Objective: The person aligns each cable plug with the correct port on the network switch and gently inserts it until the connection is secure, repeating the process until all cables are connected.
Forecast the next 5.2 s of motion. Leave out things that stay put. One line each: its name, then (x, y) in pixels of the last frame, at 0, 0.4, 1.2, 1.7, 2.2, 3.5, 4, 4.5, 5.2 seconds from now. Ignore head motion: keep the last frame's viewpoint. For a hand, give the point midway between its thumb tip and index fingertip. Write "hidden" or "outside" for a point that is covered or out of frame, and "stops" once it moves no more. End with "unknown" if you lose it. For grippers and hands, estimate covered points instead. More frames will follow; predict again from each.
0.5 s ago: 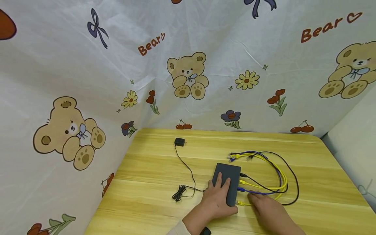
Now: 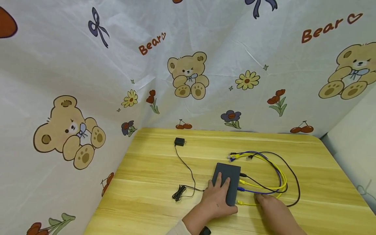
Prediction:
black ethernet cable: (297, 179) (294, 179) (288, 181) stops
right hand: (259, 205) (255, 205) (244, 199) (244, 199) (244, 199) (247, 204) (250, 217) (247, 214) (244, 206)

